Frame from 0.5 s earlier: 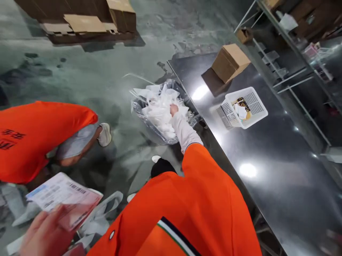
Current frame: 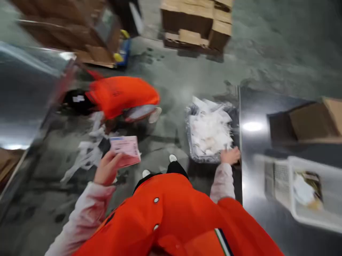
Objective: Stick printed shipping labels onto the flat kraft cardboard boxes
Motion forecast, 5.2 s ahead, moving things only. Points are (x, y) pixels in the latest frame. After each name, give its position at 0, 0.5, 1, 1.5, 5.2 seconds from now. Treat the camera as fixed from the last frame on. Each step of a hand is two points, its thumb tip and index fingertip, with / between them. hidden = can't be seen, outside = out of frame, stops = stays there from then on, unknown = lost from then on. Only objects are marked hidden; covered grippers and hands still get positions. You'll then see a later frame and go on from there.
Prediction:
strip of printed shipping labels: hidden (41, 204) outside outside outside

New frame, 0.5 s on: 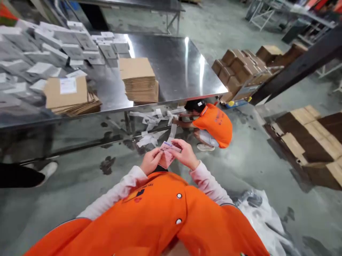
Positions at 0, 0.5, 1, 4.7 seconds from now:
strip of printed shipping labels: (168, 153) (134, 101) (138, 81) (132, 76)
left hand: (160, 150)/(159, 153) (130, 95)/(129, 103) (141, 77)/(143, 82) (133, 76)/(134, 82)
right hand: (168, 151)/(169, 144) (134, 90)/(132, 90) (129, 57)/(131, 58) (134, 74)/(129, 68)

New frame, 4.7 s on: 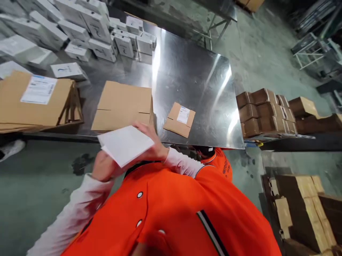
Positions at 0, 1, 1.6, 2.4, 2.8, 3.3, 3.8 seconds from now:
strip of printed shipping labels: (126, 145) (120, 144) (122, 143) (122, 128) (123, 134) (100, 100) (80, 91)
flat kraft cardboard box: (124, 107) (124, 107) (124, 107) (124, 107) (124, 107) (130, 109) (182, 105)
left hand: (128, 143)/(129, 144) (117, 141)/(111, 139) (114, 131)/(109, 143) (123, 128)/(126, 125) (124, 146)/(126, 144) (97, 103)/(98, 108) (88, 114)/(90, 104)
right hand: (129, 152)/(127, 131) (119, 149)/(122, 128) (119, 131)/(121, 132) (121, 90)/(126, 92) (127, 86)/(133, 75) (130, 112)/(134, 102) (191, 113)/(195, 111)

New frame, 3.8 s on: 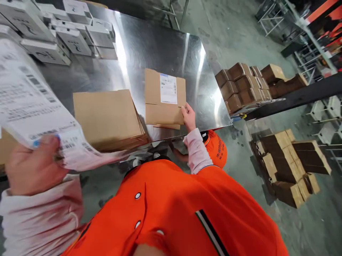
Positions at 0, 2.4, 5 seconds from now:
strip of printed shipping labels: (40, 114) (46, 120) (124, 134)
flat kraft cardboard box: (165, 98) (170, 126) hidden
flat kraft cardboard box: (107, 117) (166, 99) hidden
left hand: (65, 137)/(60, 124) (83, 142)/(77, 135) (129, 153)/(126, 147)
right hand: (177, 105)/(180, 102) (177, 107)/(181, 104) (127, 146)/(126, 137)

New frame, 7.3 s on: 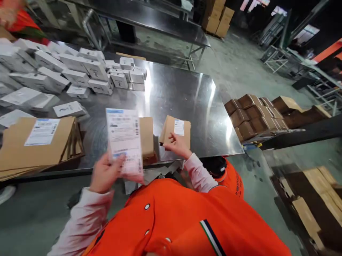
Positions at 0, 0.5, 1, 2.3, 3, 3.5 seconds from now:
strip of printed shipping labels: (125, 142) (133, 166) (133, 155) (107, 159) (120, 167) (130, 168)
flat kraft cardboard box: (145, 135) (145, 135) (145, 135) hidden (171, 134) (171, 134)
left hand: (130, 155)/(126, 154) (126, 161)/(125, 167) (135, 163)/(136, 158) (105, 151)/(114, 147) (119, 164)/(120, 161) (125, 160)/(124, 167)
right hand: (163, 146)/(168, 133) (132, 157)/(130, 156) (132, 120)/(134, 118) unknown

